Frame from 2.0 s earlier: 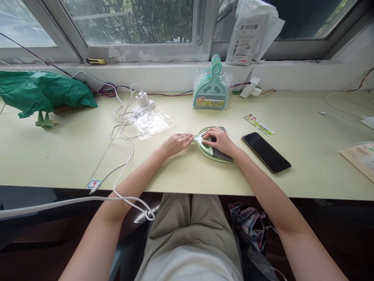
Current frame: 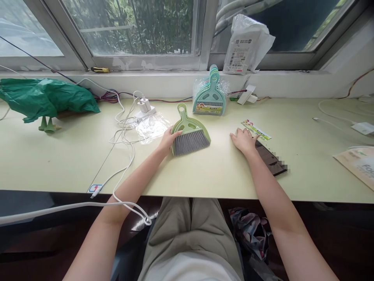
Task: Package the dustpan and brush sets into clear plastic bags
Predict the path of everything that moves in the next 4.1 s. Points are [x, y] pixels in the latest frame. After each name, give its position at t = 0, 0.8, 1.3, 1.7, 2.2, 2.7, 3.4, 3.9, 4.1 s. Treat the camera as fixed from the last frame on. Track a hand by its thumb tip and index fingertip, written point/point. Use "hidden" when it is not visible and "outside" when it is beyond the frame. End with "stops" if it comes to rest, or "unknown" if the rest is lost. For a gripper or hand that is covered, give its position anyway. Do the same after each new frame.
colorful paper label card: [256, 130] [219, 137] [216, 140] [206, 139] [205, 152] [207, 154] [200, 141] stops
left hand: [182, 132]/[182, 128] [182, 133]/[180, 127] [182, 132]/[177, 127] [187, 135]/[186, 130] [192, 142]/[189, 128] [190, 141]/[185, 128] [190, 139]/[186, 129] [192, 145]/[189, 129] [191, 144]/[187, 128]
right hand: [232, 133]/[237, 131] [219, 134]/[217, 135] [213, 137]/[212, 134] [206, 135]/[202, 124] [197, 143]/[195, 131] [213, 149]/[212, 139] [207, 140]/[211, 139] [204, 141]/[209, 141] [206, 140]/[208, 138]

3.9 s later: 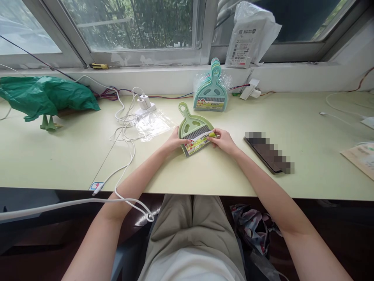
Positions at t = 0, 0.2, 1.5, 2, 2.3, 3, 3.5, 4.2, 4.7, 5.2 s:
green dustpan and brush set: [195, 131] [194, 130] [198, 126] [198, 127] [199, 126] [200, 126] [203, 125] [202, 130] [198, 133] [199, 130]
colorful paper label card: [200, 140] [200, 140] [203, 133] [205, 133] [206, 131] [206, 131] [209, 129] [208, 133] [203, 136] [205, 132]
clear plastic bag: [154, 124] [154, 124] [154, 124] [154, 124] [154, 124] [154, 124] [159, 124] [167, 124] [168, 111] [178, 111]
left hand: [193, 142]/[189, 125] [192, 141]/[188, 124] [194, 138]/[190, 123] [194, 139]/[191, 126] [195, 140]/[191, 125] [189, 130]/[190, 124] [173, 135]/[178, 131] [170, 131]/[174, 130] [168, 125]/[172, 122] [186, 130]/[187, 128]
right hand: [206, 138]/[210, 138] [207, 137]/[210, 134] [204, 134]/[206, 130] [208, 131]/[208, 129] [210, 129]/[208, 129] [206, 133]/[206, 131] [209, 132]/[210, 130] [209, 134]/[209, 132] [205, 137]/[205, 135] [205, 135]/[205, 133]

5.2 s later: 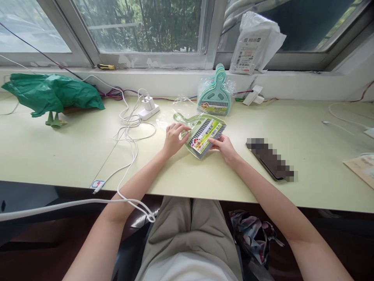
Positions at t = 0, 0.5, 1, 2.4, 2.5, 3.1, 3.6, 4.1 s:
green dustpan and brush set: [202, 133] [205, 127] [206, 126] [206, 125] [205, 125] [208, 124] [207, 125] [210, 122]
colorful paper label card: [207, 136] [210, 132] [212, 131] [211, 133] [211, 133] [212, 132] [212, 133] [214, 130]
clear plastic bag: [182, 114] [185, 111] [192, 117] [197, 118] [197, 119] [206, 125] stops
left hand: [189, 132]/[190, 130] [177, 122]/[181, 121] [197, 139]/[197, 129] [194, 134]/[196, 127] [195, 135]/[195, 126] [200, 139]/[200, 131] [200, 141]/[198, 133] [205, 142]/[206, 138]
right hand: [208, 139]/[208, 136] [212, 135]/[212, 133] [212, 135]/[213, 131] [211, 135]/[213, 132] [211, 136]/[212, 132] [212, 135]/[214, 131] [212, 135]/[214, 132] [214, 134]/[216, 130]

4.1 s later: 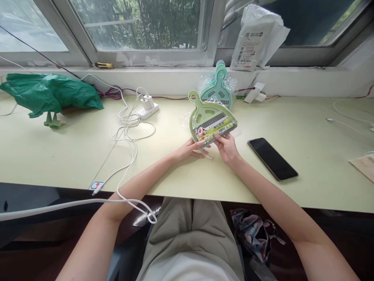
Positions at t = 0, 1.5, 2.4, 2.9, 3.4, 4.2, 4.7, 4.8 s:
green dustpan and brush set: [210, 121] [209, 121] [210, 121] [210, 121] [203, 122] [197, 126] stops
colorful paper label card: [215, 129] [214, 129] [214, 129] [214, 129] [206, 129] [199, 132] [200, 134] [200, 135]
clear plastic bag: [209, 123] [208, 124] [209, 124] [209, 124] [202, 124] [197, 127] stops
left hand: [205, 141]/[207, 137] [201, 139]/[200, 132] [201, 140]/[199, 133] [201, 140]/[199, 132] [194, 137]/[192, 129] [185, 136]/[190, 135] [188, 139]/[195, 140] [189, 139]/[195, 140]
right hand: [214, 133]/[217, 129] [214, 134]/[216, 131] [219, 131]/[218, 130] [222, 129]/[219, 129] [224, 126]/[214, 133] [217, 133]/[211, 127] [219, 130]/[215, 133] [219, 130]/[216, 132]

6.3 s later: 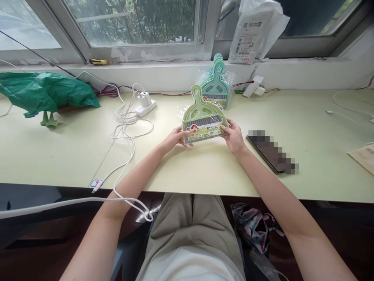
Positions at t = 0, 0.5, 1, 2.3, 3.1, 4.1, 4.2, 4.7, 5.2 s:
left hand: [191, 132]/[194, 130] [191, 132]/[190, 130] [191, 131]/[188, 130] [183, 135]/[186, 130] [191, 134]/[188, 129] stops
right hand: [221, 126]/[222, 120] [220, 125]/[222, 119] [219, 126]/[222, 120] [216, 129]/[220, 121] [217, 131]/[219, 121] [213, 130]/[219, 120] [215, 130]/[219, 120] [217, 133]/[220, 122] [210, 133]/[217, 119]

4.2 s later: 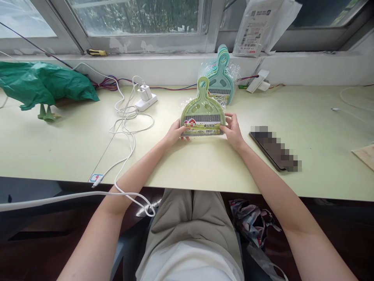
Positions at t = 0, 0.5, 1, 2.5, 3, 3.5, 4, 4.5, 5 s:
green dustpan and brush set: [203, 113] [203, 114] [205, 116] [214, 89] stops
colorful paper label card: [202, 126] [203, 126] [204, 129] [212, 99] stops
clear plastic bag: [203, 116] [203, 116] [205, 118] [214, 90] stops
left hand: [189, 129]/[190, 123] [190, 129]/[190, 124] [190, 131]/[191, 123] [177, 122]/[181, 123] [177, 123]/[181, 124] [177, 124]/[182, 125] [180, 127]/[184, 128] stops
right hand: [217, 126]/[222, 116] [219, 128]/[222, 118] [212, 128]/[219, 114] [222, 99]/[230, 96] [224, 102]/[232, 100] [218, 115]/[217, 114] [206, 132]/[205, 132] stops

